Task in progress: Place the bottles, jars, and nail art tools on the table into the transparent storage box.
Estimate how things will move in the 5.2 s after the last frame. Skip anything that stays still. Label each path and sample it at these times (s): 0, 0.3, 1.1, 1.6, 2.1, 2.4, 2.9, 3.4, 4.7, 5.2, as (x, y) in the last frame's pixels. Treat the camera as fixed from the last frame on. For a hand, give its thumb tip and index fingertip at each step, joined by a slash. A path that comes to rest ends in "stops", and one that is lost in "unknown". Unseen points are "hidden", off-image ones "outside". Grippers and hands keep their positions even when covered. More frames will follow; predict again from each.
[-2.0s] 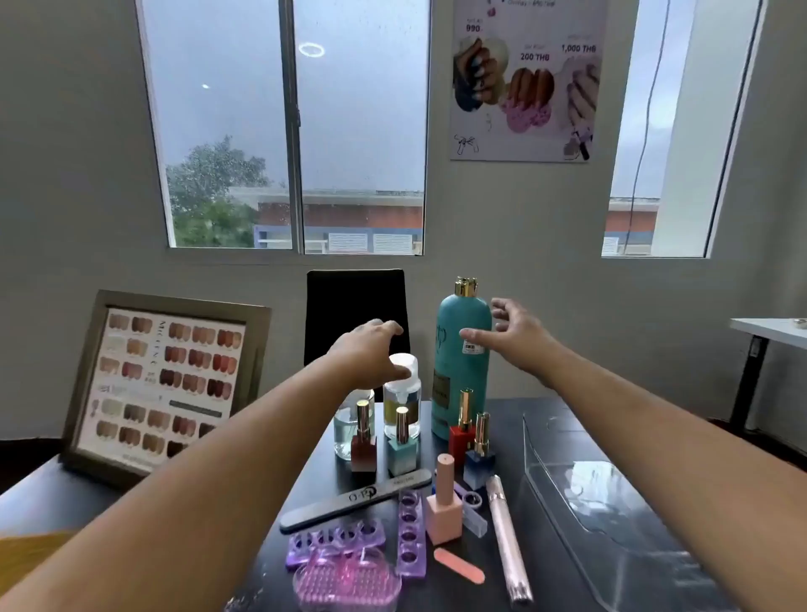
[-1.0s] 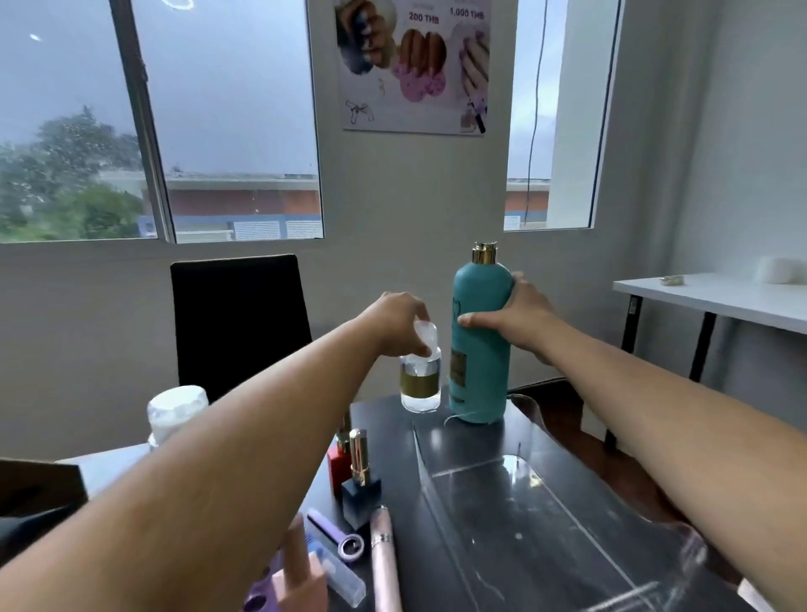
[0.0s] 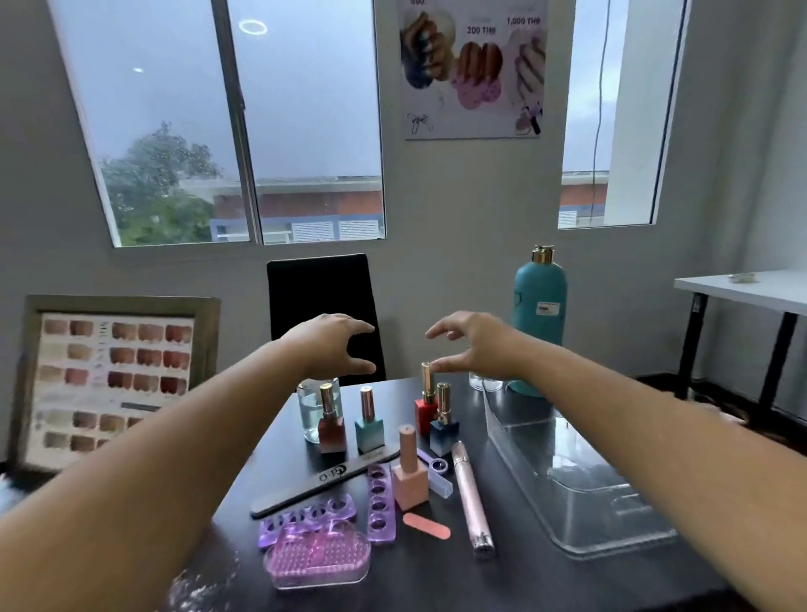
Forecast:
clear pump bottle of pale blue liquid: (317, 404) (317, 404) (402, 355) (477, 372) (468, 384) stops
bright red nail polish bottle: (426, 408) (426, 408) (486, 369) (542, 390) (536, 394) stops
mint green nail polish bottle: (368, 428) (368, 428) (368, 428) (368, 428) (368, 428) (368, 428) (366, 426) (429, 389) (440, 391) (440, 391)
navy blue nail polish bottle: (444, 428) (444, 428) (444, 428) (444, 428) (444, 428) (444, 428) (440, 425) (483, 389) (506, 398) (506, 398)
left hand: (376, 364)/(374, 321) (334, 378)/(338, 346) (403, 343)/(423, 316) (472, 358)/(496, 336) (443, 346)/(459, 313) (366, 384)/(374, 351) (370, 397)/(368, 389) (428, 361)/(430, 356) (340, 391)/(345, 369) (337, 386)/(341, 385)
right hand: (428, 370)/(425, 336) (419, 371)/(411, 354) (494, 336)/(483, 329) (547, 358)/(534, 355) (518, 333)/(506, 322) (443, 383)/(435, 364) (438, 397)/(438, 386) (486, 361)/(484, 353) (390, 408)/(386, 394) (406, 429)/(405, 423)

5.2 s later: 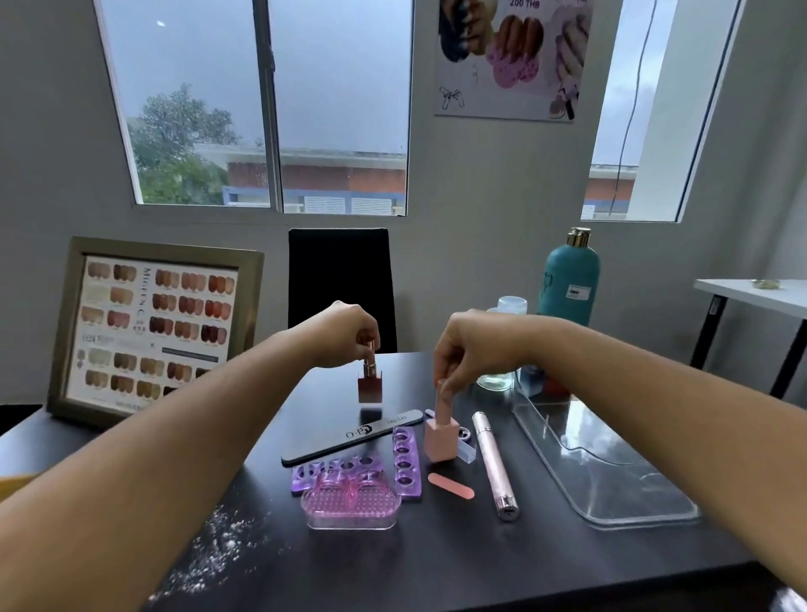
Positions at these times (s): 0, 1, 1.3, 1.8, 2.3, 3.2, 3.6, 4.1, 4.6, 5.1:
maroon nail polish bottle: (369, 382) (446, 358) stops
peach pink nail polish bottle: (440, 432) (492, 375) (497, 380) stops
long grey nail file: (353, 438) (353, 438) (353, 438) (353, 438) (358, 430) (549, 357) (600, 421) (605, 438) (609, 465) (609, 465)
pale pink nail drill pen: (494, 463) (494, 463) (494, 463) (494, 463) (489, 459) (672, 362) (636, 396) (628, 432) (621, 436) (621, 436)
left hand: (370, 349)/(374, 348) (449, 330)/(453, 318) (440, 325)/(443, 306) (373, 398)/(378, 372) (357, 437)/(350, 424) (517, 358)/(518, 349) (567, 407)/(575, 406) (567, 414)/(588, 409) (529, 381)/(541, 371) (405, 452)/(396, 421)
right hand: (440, 392)/(438, 387) (490, 350)/(488, 343) (490, 330)/(486, 320) (472, 426)/(475, 407) (468, 453)/(492, 449) (652, 357)/(674, 358) (615, 392)/(641, 389) (605, 428)/(632, 417) (584, 381)/(596, 378) (443, 440)/(461, 437)

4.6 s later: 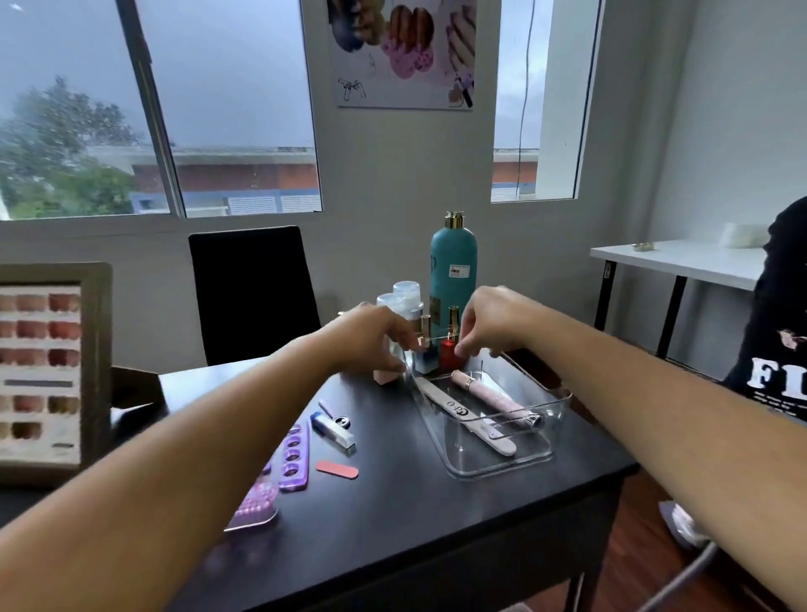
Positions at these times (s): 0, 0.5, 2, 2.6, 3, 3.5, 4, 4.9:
purple toe separator: (294, 456) (294, 456) (444, 358) (436, 398) stops
small clear and blue case: (333, 430) (333, 430) (478, 355) (475, 409) stops
pink nail brush: (252, 503) (252, 503) (252, 503) (252, 503) (252, 503) (219, 505) (323, 380) (443, 378)
small salmon nail file: (337, 469) (337, 469) (337, 469) (337, 469) (337, 469) (329, 471) (419, 365) (500, 430)
left hand: (404, 361)/(416, 350) (288, 450)/(283, 421) (448, 342)/(438, 329) (420, 353)/(415, 321) (231, 483)/(248, 435) (206, 509)/(207, 490) (312, 376)/(311, 363) (437, 361)/(430, 342)
right hand: (453, 353)/(465, 350) (323, 431)/(345, 425) (490, 362)/(498, 361) (456, 363)/(457, 360) (321, 459)/(328, 433) (315, 475)/(335, 471) (418, 375)/(424, 372) (489, 381)/(485, 373)

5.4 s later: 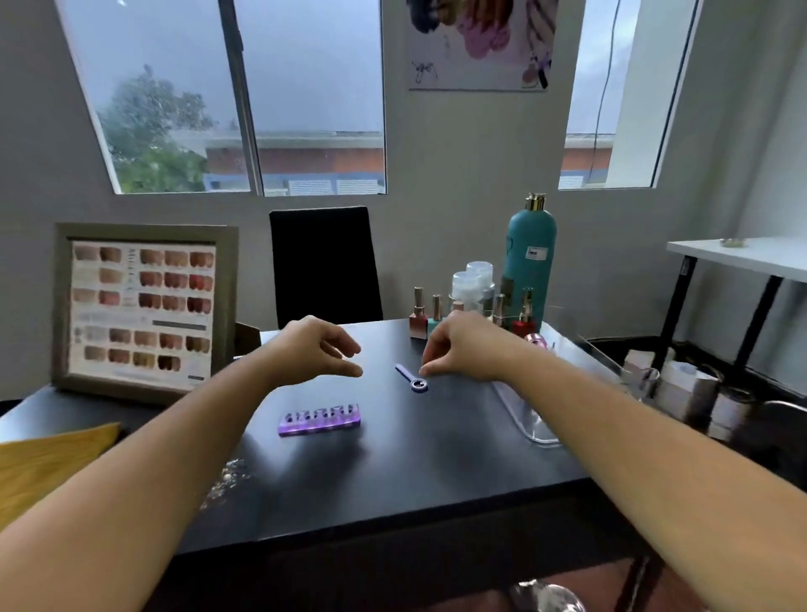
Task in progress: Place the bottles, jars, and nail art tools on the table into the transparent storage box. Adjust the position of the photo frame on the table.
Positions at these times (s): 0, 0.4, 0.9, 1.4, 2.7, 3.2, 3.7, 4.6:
purple toe separator: (319, 420) (295, 421) (298, 402) (498, 313) hidden hidden hidden hidden
purple ring-ended nail tool: (411, 377) (405, 375) (393, 382) (562, 318) (581, 415) hidden hidden hidden
left hand: (363, 371)/(359, 352) (323, 430)/(318, 413) (323, 405)/(319, 397) (476, 320)/(472, 317) (395, 345)/(392, 336) (138, 378)/(136, 361) (70, 369)/(37, 341) (64, 369)/(65, 348)
right hand: (419, 370)/(423, 364) (407, 381)/(426, 373) (404, 376)/(415, 374) (573, 320)/(582, 321) (456, 334)/(455, 328) (279, 347)/(282, 347) (261, 336)/(262, 328) (259, 332)/(256, 330)

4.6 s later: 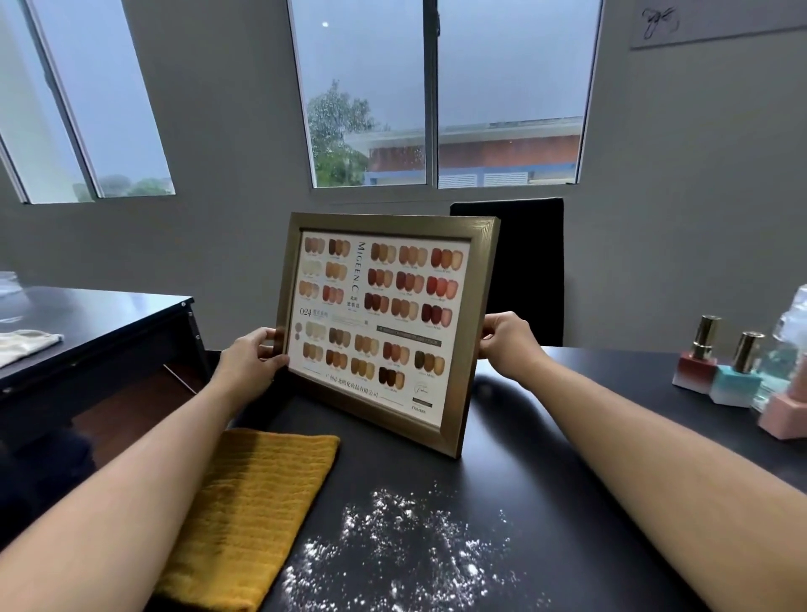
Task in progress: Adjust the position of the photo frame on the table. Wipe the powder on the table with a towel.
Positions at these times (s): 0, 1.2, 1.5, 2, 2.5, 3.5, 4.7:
yellow towel: (246, 511) (246, 511) (246, 511) (246, 511) (246, 511) (246, 511) (214, 500)
left hand: (287, 358)/(289, 337) (276, 369)/(265, 338) (269, 374)/(258, 344) (259, 380)/(249, 350) (247, 392)/(244, 352) (245, 376)/(224, 344) (196, 425)/(196, 427)
right hand: (469, 347)/(464, 343) (472, 371)/(474, 369) (474, 367)/(471, 366) (469, 370)/(470, 367) (474, 384)/(474, 379) (492, 347)/(509, 330) (318, 425)/(322, 422)

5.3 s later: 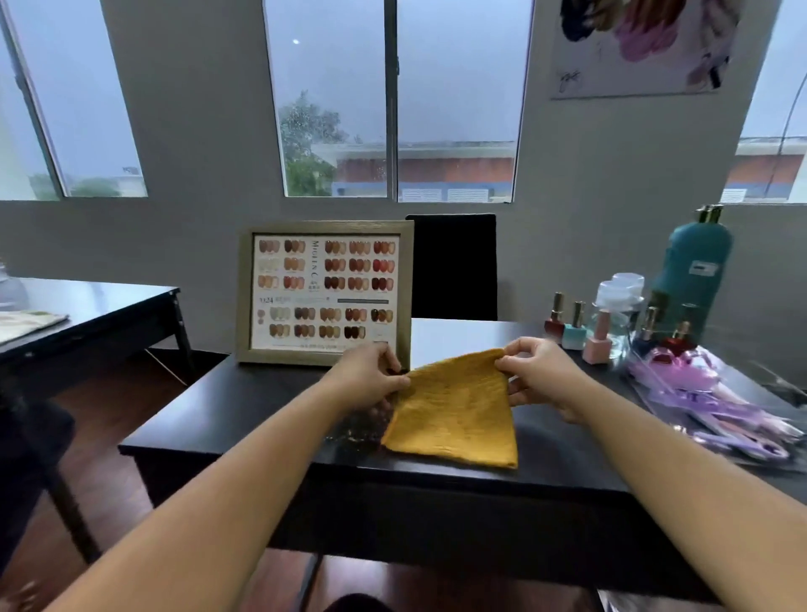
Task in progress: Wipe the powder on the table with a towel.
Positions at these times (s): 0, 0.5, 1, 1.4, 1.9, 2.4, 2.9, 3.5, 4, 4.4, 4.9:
yellow towel: (454, 410) (461, 414) (443, 410) (392, 421) (355, 412) (352, 412) (332, 415) (424, 408) (333, 434) (485, 415) (466, 429)
left hand: (412, 377)/(401, 370) (283, 387)/(290, 374) (269, 391)/(286, 382) (269, 390)/(284, 383) (268, 390)/(284, 381) (267, 391)/(284, 379) (256, 391)/(280, 382) (253, 389)/(279, 383) (252, 388)/(278, 382) (257, 388)/(279, 384) (322, 385)/(338, 380)
right hand: (496, 364)/(497, 361) (388, 432)/(409, 380) (400, 383)/(401, 384) (354, 406)/(363, 387) (315, 395)/(321, 388) (298, 423)/(304, 390) (287, 404)/(284, 407) (410, 405)/(380, 410) (320, 437)/(286, 455) (480, 402)/(469, 419) (444, 405)/(426, 387)

